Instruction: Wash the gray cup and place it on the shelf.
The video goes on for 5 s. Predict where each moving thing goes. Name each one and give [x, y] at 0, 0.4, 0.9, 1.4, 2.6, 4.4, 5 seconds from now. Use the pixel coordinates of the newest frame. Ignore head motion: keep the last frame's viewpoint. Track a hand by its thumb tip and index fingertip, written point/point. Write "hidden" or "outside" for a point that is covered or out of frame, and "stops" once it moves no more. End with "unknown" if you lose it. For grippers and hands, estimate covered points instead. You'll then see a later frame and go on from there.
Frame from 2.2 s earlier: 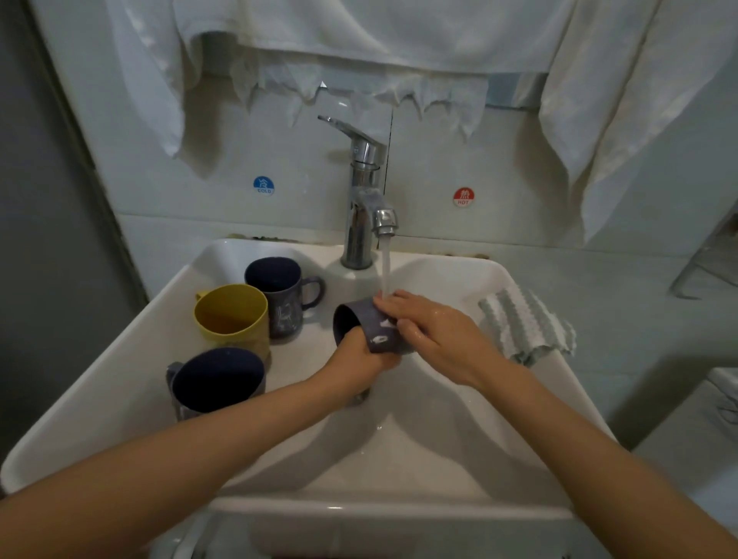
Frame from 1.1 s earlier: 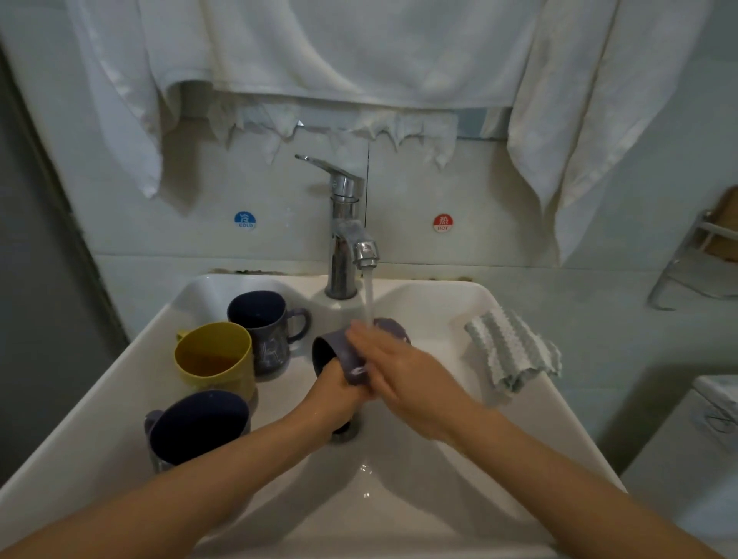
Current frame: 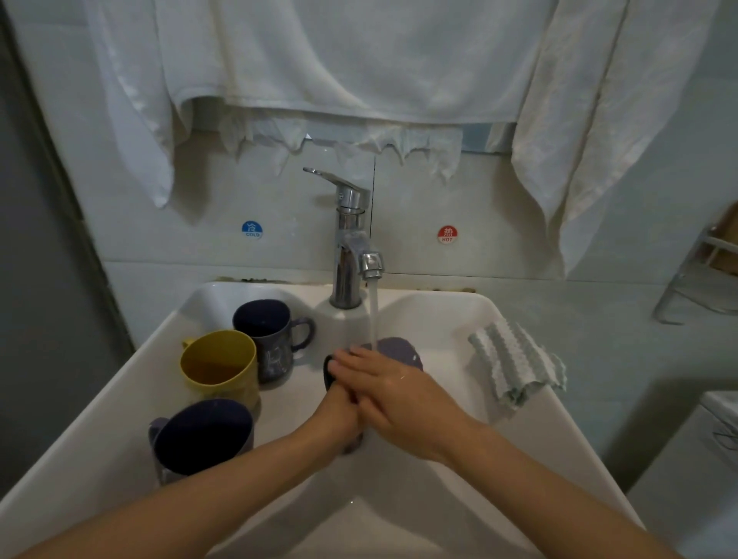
left hand: [372, 387]/[373, 362] [378, 385]/[386, 370] [384, 382]/[379, 351] [387, 384]/[384, 350] [373, 423]/[366, 389] unknown
right hand: [357, 389]/[330, 361] [367, 376]/[339, 345] [400, 400]/[393, 318] [387, 373]/[382, 316] [378, 397]/[343, 337] [365, 395]/[330, 356] [394, 369]/[374, 338]

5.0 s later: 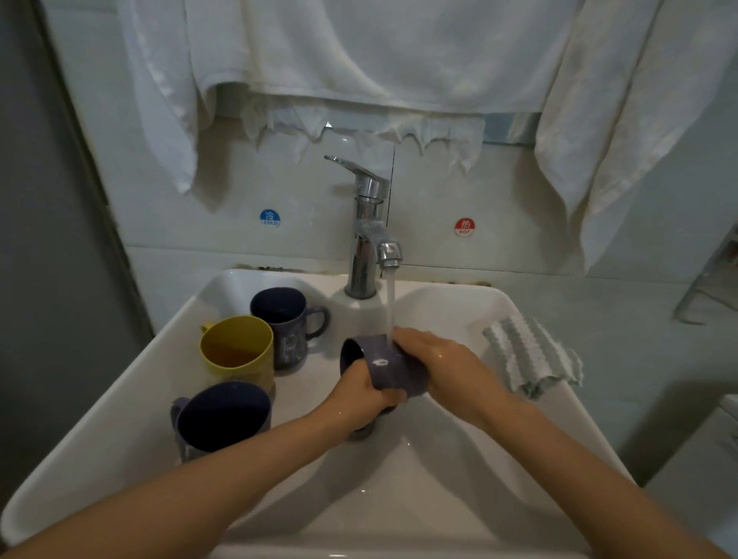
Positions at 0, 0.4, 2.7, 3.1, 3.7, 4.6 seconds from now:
gray-purple cup with handle: [385, 364] [388, 368] [390, 380] stops
right hand: [408, 359]/[388, 329] [408, 364]/[377, 328] [416, 373]/[379, 338] [416, 373]/[378, 339] [397, 372]/[375, 337] [407, 408]/[385, 349]

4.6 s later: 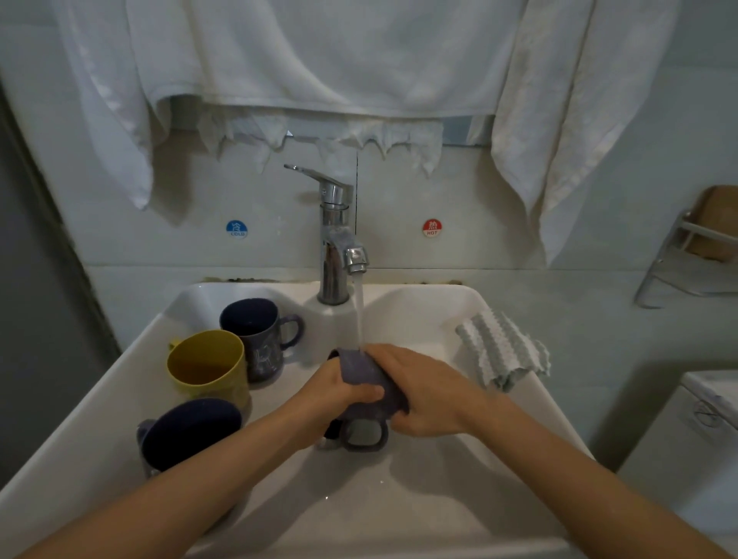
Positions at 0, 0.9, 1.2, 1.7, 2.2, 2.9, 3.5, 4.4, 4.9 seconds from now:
gray-purple cup with handle: [370, 384] [348, 380] [366, 379] [378, 374] [376, 348] [377, 361] [374, 365] stops
left hand: [380, 391]/[385, 378] [361, 364]/[371, 353] [388, 374]/[389, 357] [346, 447]/[353, 421] [367, 406]/[390, 383] [329, 410]/[361, 385] [368, 396]/[378, 386] [395, 383]/[404, 384] [386, 409]/[383, 387]
right hand: [382, 410]/[359, 353] [347, 417]/[326, 346] [354, 423]/[341, 339] [375, 411]/[357, 335] [373, 396]/[367, 320] [371, 404]/[360, 328] [374, 413]/[365, 320] [361, 419]/[354, 325] [366, 416]/[354, 319]

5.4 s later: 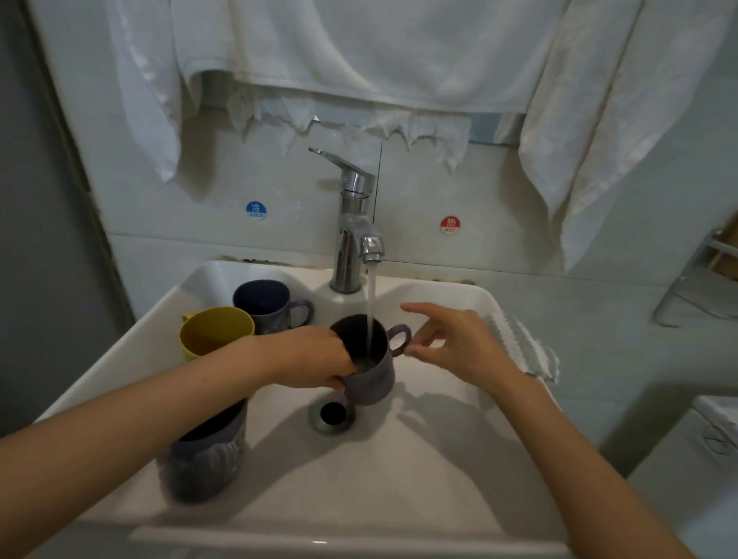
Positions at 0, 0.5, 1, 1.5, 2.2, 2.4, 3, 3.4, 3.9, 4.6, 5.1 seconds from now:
gray-purple cup with handle: [367, 358] [369, 341] [375, 347] [380, 345] [375, 359] [371, 368] [352, 361] [350, 341] [363, 341] [360, 342] [377, 321]
left hand: [350, 386]/[362, 377] [380, 370]/[385, 380] [364, 397]/[365, 397] [377, 390]/[384, 381] [350, 315]/[358, 315] [352, 319]/[357, 324] [336, 323]/[365, 355] [360, 335]/[324, 305] [355, 369]/[337, 297] [310, 231]/[321, 144] [395, 316]/[353, 279]
right hand: [401, 352]/[397, 299] [362, 391]/[366, 315] [367, 399]/[372, 320] [376, 389]/[380, 317] [365, 382]/[384, 328] [361, 385]/[378, 331] [357, 393]/[353, 314] [368, 349]/[365, 327] [352, 338]/[375, 301] [347, 340]/[372, 294] [365, 326]/[397, 269]

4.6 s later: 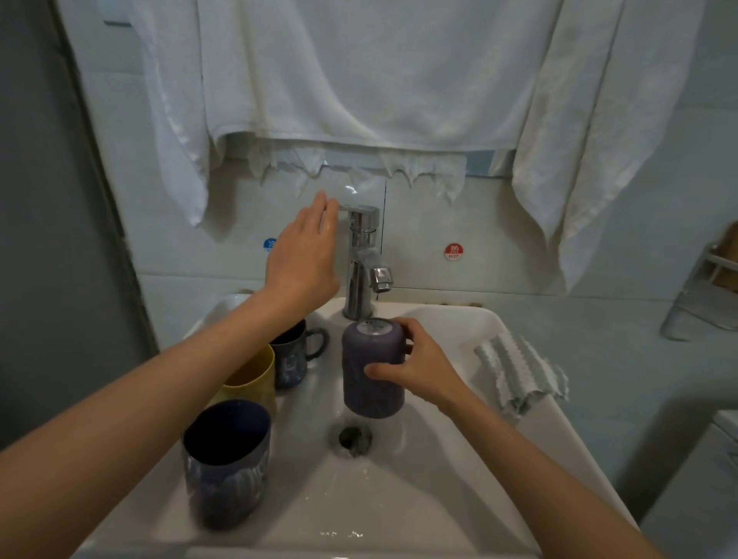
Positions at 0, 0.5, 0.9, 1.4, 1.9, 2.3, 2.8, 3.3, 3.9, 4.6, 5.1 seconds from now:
gray-purple cup with handle: [374, 367] [389, 345] [392, 416] [379, 375] [377, 374] [378, 370] [372, 406] [381, 374] [397, 376] [398, 368] [393, 360]
gray and white striped cloth: [520, 372] [520, 372] [520, 372] [520, 372] [520, 372] [495, 342] [374, 355] [404, 342] [427, 336] [430, 329] [432, 325]
left hand: [324, 265]/[332, 188] [406, 341]/[365, 307] [404, 368]/[373, 366] [393, 352]/[364, 341] [399, 371]/[369, 332] [401, 370]/[372, 322] [381, 395]/[363, 357] [411, 384]/[383, 334] [397, 351]/[382, 328] [402, 363]/[377, 328] [397, 368]/[371, 334]
right hand: [361, 365]/[383, 320] [378, 351]/[406, 296] [375, 393]/[397, 336] [369, 373]/[396, 318] [472, 331]/[476, 297] [506, 333]/[487, 312] [372, 334]/[358, 322] [408, 321]/[397, 338] [413, 315]/[410, 333] [414, 318]/[423, 325] [436, 295]/[427, 319]

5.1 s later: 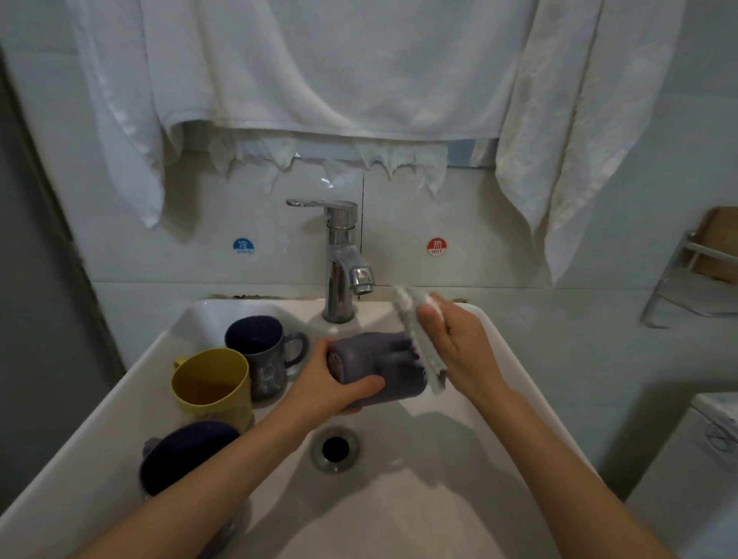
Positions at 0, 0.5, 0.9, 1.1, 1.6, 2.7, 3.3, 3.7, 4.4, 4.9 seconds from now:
gray-purple cup with handle: [377, 367] [365, 367] [356, 367] [374, 356] [364, 349] [370, 361] [372, 351] [379, 347] [361, 361] [365, 354]
gray and white striped cloth: [420, 337] [379, 349] [370, 345] [418, 351] [413, 352] [410, 368] [418, 360] [336, 369] [390, 379] [407, 375]
left hand: [381, 376]/[353, 339] [387, 396]/[357, 328] [388, 397]/[356, 332] [391, 393]/[359, 325] [377, 367]/[346, 326] [392, 397]/[363, 332] [386, 383]/[348, 335] [377, 381]/[355, 340] [386, 392]/[348, 335] [380, 355]/[331, 334]
right hand: [422, 296]/[412, 321] [378, 324]/[368, 308] [356, 342]/[350, 311] [412, 315]/[407, 309] [402, 315]/[402, 316] [399, 321]/[396, 316] [417, 311]/[412, 298] [337, 374]/[319, 356] [379, 332]/[367, 326] [413, 321]/[399, 325]

